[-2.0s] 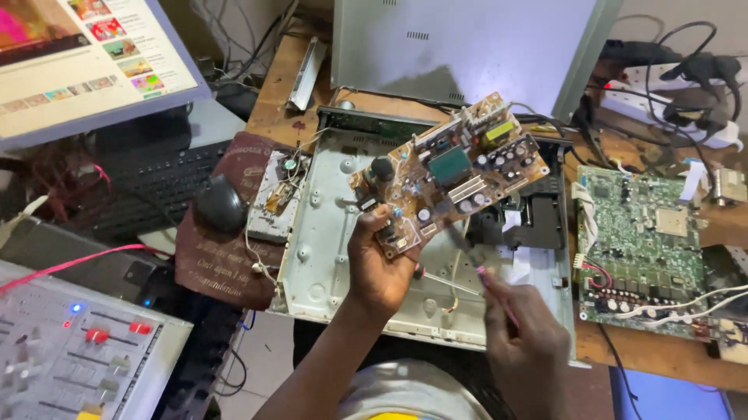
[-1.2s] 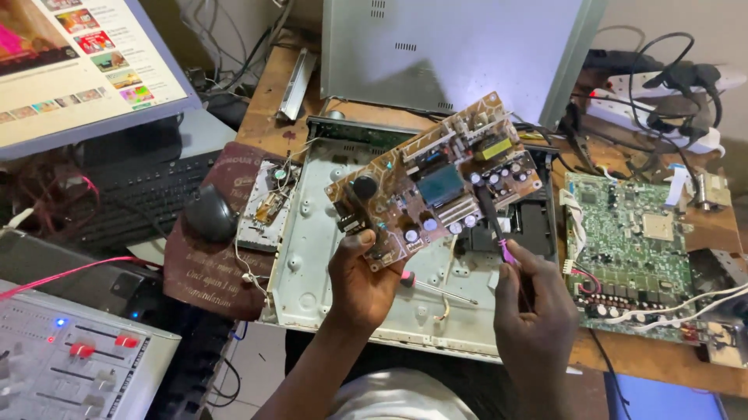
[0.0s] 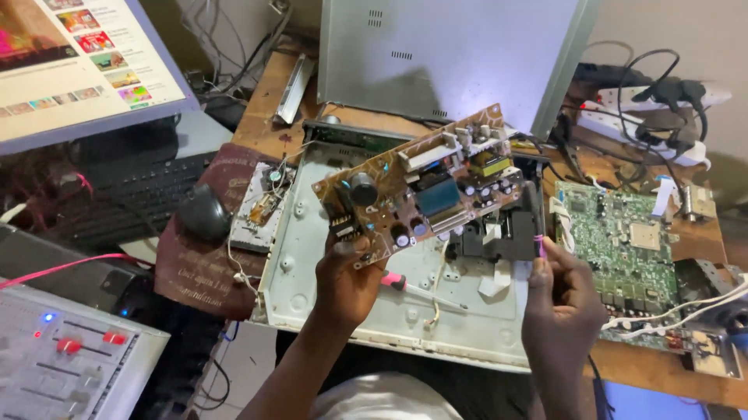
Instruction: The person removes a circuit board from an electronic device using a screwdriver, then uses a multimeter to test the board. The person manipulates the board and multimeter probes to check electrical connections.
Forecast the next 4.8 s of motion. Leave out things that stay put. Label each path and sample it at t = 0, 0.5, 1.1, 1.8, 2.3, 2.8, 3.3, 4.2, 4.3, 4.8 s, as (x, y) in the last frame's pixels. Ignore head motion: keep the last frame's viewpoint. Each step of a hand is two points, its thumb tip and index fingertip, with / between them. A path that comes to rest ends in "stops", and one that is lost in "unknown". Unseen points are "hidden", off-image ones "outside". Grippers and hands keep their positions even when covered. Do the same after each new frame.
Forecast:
brown and green power supply circuit board: (421, 187) (420, 184) (434, 171) (419, 153) (427, 147) (420, 153) (426, 160) (420, 158) (416, 162) (405, 170)
pink and black toothbrush: (540, 245) (519, 261) (416, 260) (407, 258) (432, 210) (444, 230) (494, 233) (492, 221) (490, 228) (481, 221)
left hand: (365, 243)/(364, 202) (364, 251)/(360, 223) (388, 237)/(386, 199) (377, 219)/(373, 176) (389, 219)/(379, 179) (385, 225)/(377, 186) (375, 227)/(370, 192) (363, 234)/(353, 190) (368, 242)/(354, 198) (368, 244)/(349, 211)
right hand: (543, 265)/(547, 241) (522, 285)/(523, 266) (421, 278)/(423, 260) (411, 278)/(412, 262) (438, 235)/(436, 220) (449, 260)/(451, 253) (497, 255)/(504, 238) (493, 247)/(498, 226) (493, 256)/(493, 229) (494, 245)/(481, 225)

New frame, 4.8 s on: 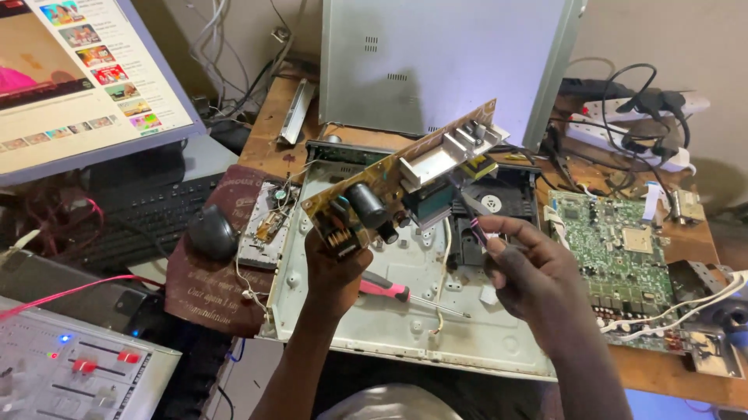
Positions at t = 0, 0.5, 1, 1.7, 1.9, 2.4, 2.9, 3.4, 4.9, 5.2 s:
brown and green power supply circuit board: (404, 181) (402, 187) (404, 190) (414, 177) (412, 175) (399, 170) (402, 223) (379, 241) (357, 192) (344, 185)
pink and black toothbrush: (478, 226) (467, 225) (478, 239) (476, 219) (478, 220) (483, 243) (493, 226) (459, 266) (461, 292) (487, 298)
left hand: (372, 252)/(353, 221) (362, 237)/(360, 202) (346, 230)/(353, 222) (353, 218)/(356, 195) (350, 218)/(353, 196) (337, 225)/(341, 188) (302, 237)/(316, 236) (381, 241)/(385, 229) (363, 227)/(379, 225) (351, 226)/(364, 191)
right hand: (490, 248)/(478, 230) (468, 244)/(468, 218) (485, 266)/(482, 237) (479, 236)/(480, 218) (485, 237)/(484, 216) (486, 264)/(486, 247) (476, 250)/(466, 254) (418, 282)/(428, 278) (460, 318)/(465, 309) (487, 321)/(487, 312)

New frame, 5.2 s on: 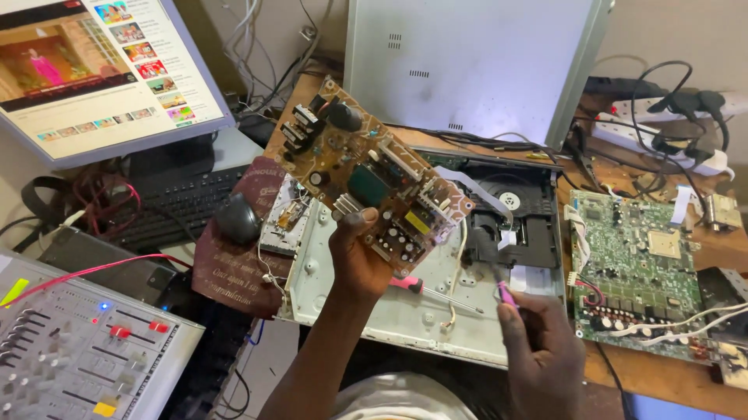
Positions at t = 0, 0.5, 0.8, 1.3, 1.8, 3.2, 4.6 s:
brown and green power supply circuit board: (367, 174) (372, 176) (380, 183) (399, 191) (389, 187) (378, 184) (367, 142)
pink and black toothbrush: (504, 291) (481, 269) (492, 263) (504, 266) (500, 291) (488, 323) (462, 253)
left hand: (372, 214)/(386, 181) (377, 232)/(383, 186) (381, 236)/(393, 194) (387, 241)/(403, 207) (386, 234)/(390, 202) (364, 241)/(384, 198) (379, 179)/(380, 176)
right hand: (503, 313)/(504, 305) (486, 291)/(484, 281) (499, 283)/(493, 275) (519, 285)/(507, 274) (515, 315)/(508, 306) (500, 341)/(490, 327) (462, 276)/(463, 265)

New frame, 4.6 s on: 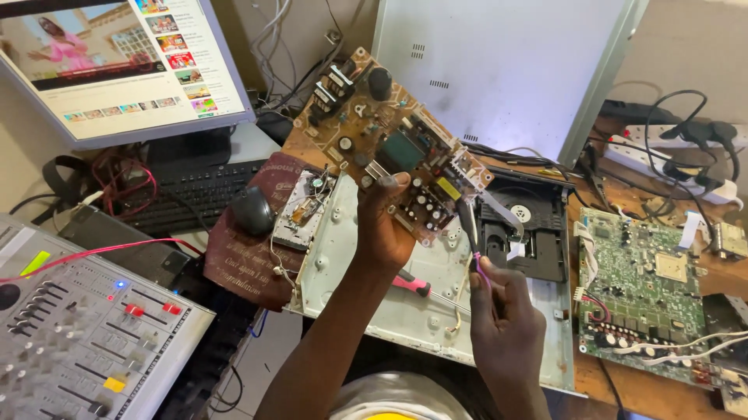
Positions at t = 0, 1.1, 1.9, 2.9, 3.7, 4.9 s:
brown and green power supply circuit board: (392, 146) (404, 187) (399, 187) (393, 167) (417, 201) (443, 176)
pink and black toothbrush: (477, 260) (485, 272) (480, 290) (446, 302) (485, 235) (480, 249)
left hand: (400, 183)/(401, 180) (417, 212)/(418, 206) (414, 201)/(416, 176) (382, 190)/(389, 163) (433, 237)/(439, 198) (452, 243)/(445, 224)
right hand: (475, 282)/(477, 273) (484, 289)/(488, 280) (483, 309)/(479, 299) (457, 322)/(451, 317) (485, 257)/(477, 245) (482, 274)/(488, 269)

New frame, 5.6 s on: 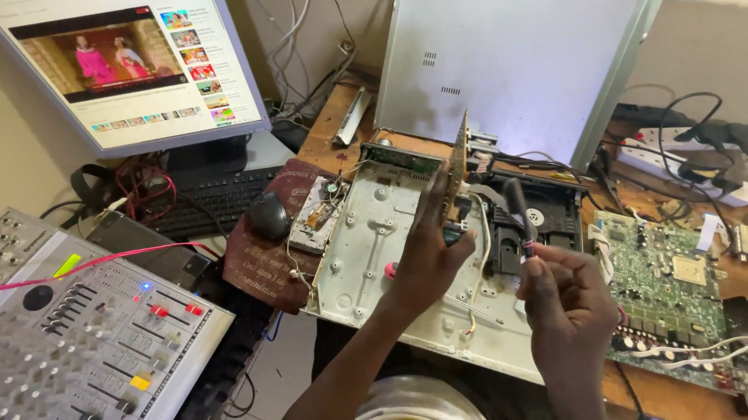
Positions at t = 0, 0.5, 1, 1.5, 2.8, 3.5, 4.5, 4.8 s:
brown and green power supply circuit board: (458, 177) (481, 216) (483, 212) (446, 196) (471, 214) (462, 182) (520, 266) (521, 266)
pink and black toothbrush: (529, 245) (532, 250) (534, 254) (551, 238) (507, 204) (493, 255) hidden hidden
left hand: (474, 230)/(445, 165) (475, 270)/(494, 201) (381, 211)/(418, 198) (363, 204)/(375, 197) (422, 220)/(418, 241) (362, 188)/(397, 175) (494, 351)/(515, 308) (475, 348)/(508, 292)
right hand: (534, 264)/(534, 255) (518, 240)/(521, 262) (535, 224)/(524, 229) (548, 253)/(553, 239) (511, 227)/(504, 219) (496, 274)/(497, 270) (595, 244)/(540, 206) (563, 244)/(535, 233)

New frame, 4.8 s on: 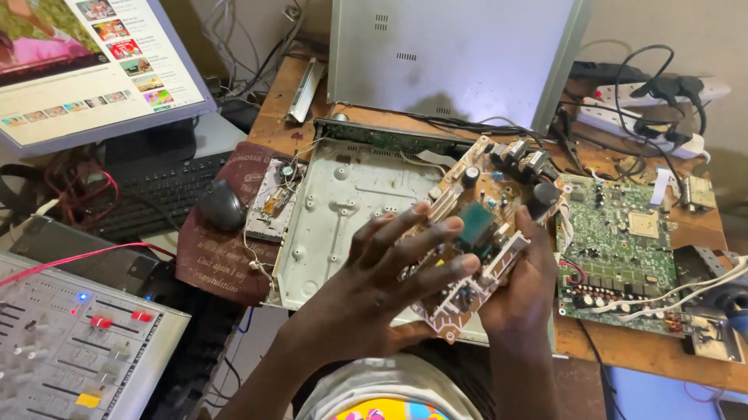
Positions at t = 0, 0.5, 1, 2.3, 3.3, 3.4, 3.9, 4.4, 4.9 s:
brown and green power supply circuit board: (482, 237) (450, 203) (442, 198) (432, 199) (431, 180) (436, 171) (424, 188) (426, 203) (431, 203)
pink and black toothbrush: hidden (563, 214) (574, 209) (575, 209) (477, 216) (422, 254) (477, 222) (491, 213) (502, 213)
left hand: (440, 324)/(466, 267) (367, 217)/(367, 186) (345, 185)/(358, 179) (341, 186)/(351, 179) (352, 199)/(369, 195) (350, 191)/(375, 181) (407, 240)/(379, 199) (424, 268)/(404, 225) (422, 262)/(421, 206)
right hand: (523, 210)/(495, 201) (530, 215)/(530, 211) (534, 213)/(537, 203) (536, 222)/(533, 207) (478, 229)/(486, 241) (422, 269)/(435, 267) (500, 213)/(465, 194) (427, 266)/(461, 232) (478, 242)/(473, 196)

